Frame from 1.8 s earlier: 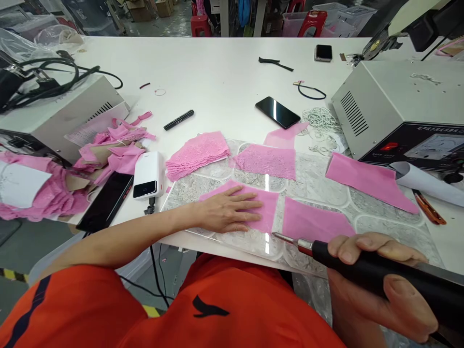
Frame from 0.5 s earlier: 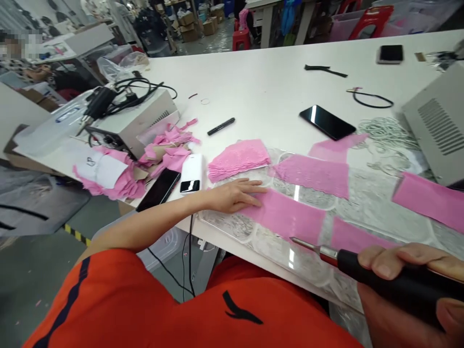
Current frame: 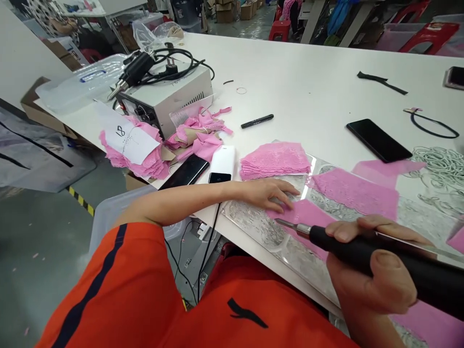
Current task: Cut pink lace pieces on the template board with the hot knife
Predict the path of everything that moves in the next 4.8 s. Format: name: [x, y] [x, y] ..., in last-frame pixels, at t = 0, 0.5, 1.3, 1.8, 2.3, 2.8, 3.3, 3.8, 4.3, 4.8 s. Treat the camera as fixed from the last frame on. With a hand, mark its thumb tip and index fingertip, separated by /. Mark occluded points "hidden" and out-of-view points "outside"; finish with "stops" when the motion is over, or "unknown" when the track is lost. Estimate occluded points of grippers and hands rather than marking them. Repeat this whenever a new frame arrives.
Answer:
black-handled hot knife: [388, 263] [364, 247] [364, 245] [378, 247] outside outside outside outside outside outside
left hand: [281, 211]/[292, 214] [284, 214]/[294, 212] [284, 213]/[295, 212] [284, 212]/[294, 210] [291, 217]/[302, 215] [311, 234]/[321, 227] [325, 256]/[347, 247] stops
right hand: [368, 253]/[380, 237] [345, 233]/[354, 219] [342, 231]/[351, 216] [342, 229]/[355, 222] outside outside outside outside outside outside

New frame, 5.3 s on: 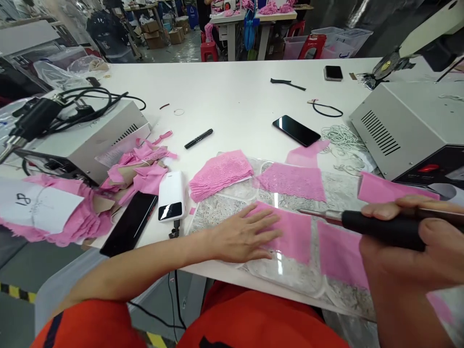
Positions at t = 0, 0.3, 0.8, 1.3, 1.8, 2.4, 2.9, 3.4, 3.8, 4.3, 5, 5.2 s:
black-handled hot knife: [404, 224] [365, 211] [347, 202] [330, 207] [298, 213] [296, 214] [319, 214] [310, 213] [338, 205] [331, 206] [402, 216] [389, 212]
left hand: [270, 259]/[283, 232] [248, 254]/[257, 229] [244, 257]/[252, 231] [236, 262]/[244, 235] [229, 268]/[236, 240] [228, 266]/[235, 239] [231, 264]/[239, 237] [230, 262]/[239, 238] [229, 261]/[238, 238] [229, 261]/[239, 238] [241, 255]/[252, 233] [241, 256]/[252, 234]

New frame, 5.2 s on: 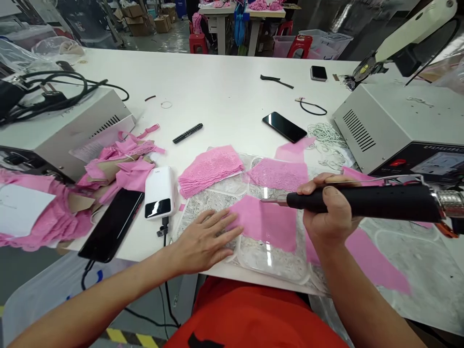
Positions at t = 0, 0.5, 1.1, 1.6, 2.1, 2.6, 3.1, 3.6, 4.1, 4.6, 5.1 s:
black-handled hot knife: [366, 201] [372, 201] [391, 205] [431, 221] [435, 233] [434, 233] [445, 252] outside outside outside outside
left hand: [232, 250]/[242, 228] [230, 250]/[241, 229] [228, 247]/[241, 229] [227, 245]/[243, 227] [227, 244]/[244, 226] [227, 244]/[243, 226] [227, 244]/[244, 227] [244, 244]/[259, 233] [320, 252]/[322, 237] [315, 251]/[319, 234] [318, 253]/[321, 232]
right hand: [323, 188]/[327, 186] [326, 187]/[332, 184] [342, 190]/[346, 192] [386, 207]/[391, 204] [390, 217]/[392, 211] [386, 216]/[389, 214] [401, 237]/[399, 227] [431, 229]/[437, 222] [437, 213]/[438, 206] [419, 210]/[421, 203] [412, 210]/[411, 202]

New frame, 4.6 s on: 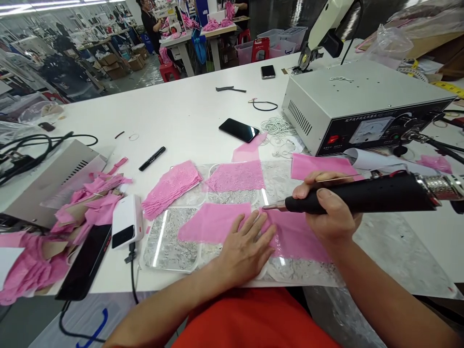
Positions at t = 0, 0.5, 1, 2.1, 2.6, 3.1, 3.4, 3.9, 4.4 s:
black-handled hot knife: [359, 195] [354, 196] [358, 194] [463, 223] outside outside outside outside outside
right hand: [317, 190]/[319, 183] [313, 192]/[315, 184] [315, 189]/[320, 184] [417, 211]/[426, 207] [454, 222]/[454, 213] outside outside outside outside

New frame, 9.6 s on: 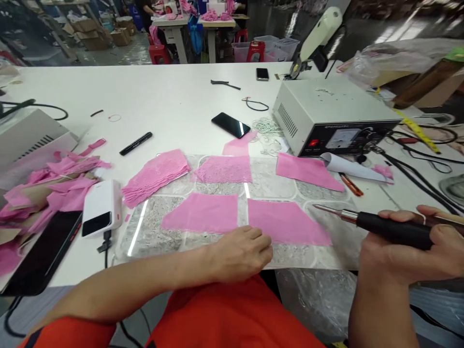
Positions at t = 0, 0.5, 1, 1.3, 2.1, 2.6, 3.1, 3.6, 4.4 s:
black-handled hot knife: [402, 232] [379, 235] [359, 238] stops
pink lace piece: [204, 213] [204, 213] [204, 213] [203, 215] [201, 222] [203, 219] [144, 158] hidden hidden
pink lace piece: [286, 222] [286, 222] [227, 214] [210, 221] [205, 217] [209, 214] [156, 156] [162, 173] [162, 173]
pink lace piece: [224, 170] [224, 170] [224, 170] [224, 170] [224, 170] [224, 170] [224, 170] [220, 172] [221, 191]
left hand: [270, 254]/[264, 256] [342, 238]/[332, 241] [192, 196]/[199, 197] [174, 218]/[175, 217] [168, 229]/[175, 219] [170, 223]/[174, 227] [111, 176]/[117, 181] [189, 181]/[196, 180] [195, 201]/[198, 203]

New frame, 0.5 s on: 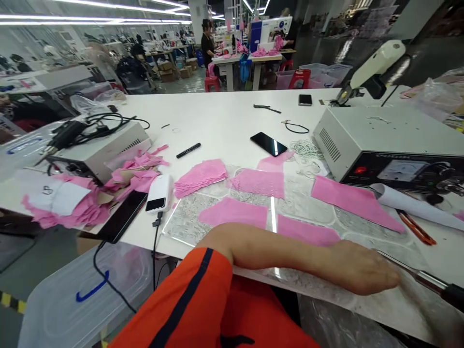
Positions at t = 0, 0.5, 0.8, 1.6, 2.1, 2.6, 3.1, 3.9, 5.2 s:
black-handled hot knife: [450, 289] [418, 286] stops
pink lace piece: [235, 213] [235, 213] [234, 215] [231, 222] [233, 220] [197, 160] hidden hidden hidden
pink lace piece: [306, 232] [258, 220] [239, 223] [235, 219] [239, 218] [203, 160] [203, 175] stops
pink lace piece: [259, 182] [259, 182] [259, 182] [259, 182] [259, 182] [259, 182] [255, 183] [254, 199] [242, 230]
left hand: [394, 286]/[381, 287] [229, 197]/[234, 199] [210, 213]/[211, 212] [203, 221]/[210, 215] [205, 217]/[207, 221] [173, 170]/[175, 174] [225, 185]/[231, 186] [228, 203]/[231, 205] [203, 234]/[210, 238]

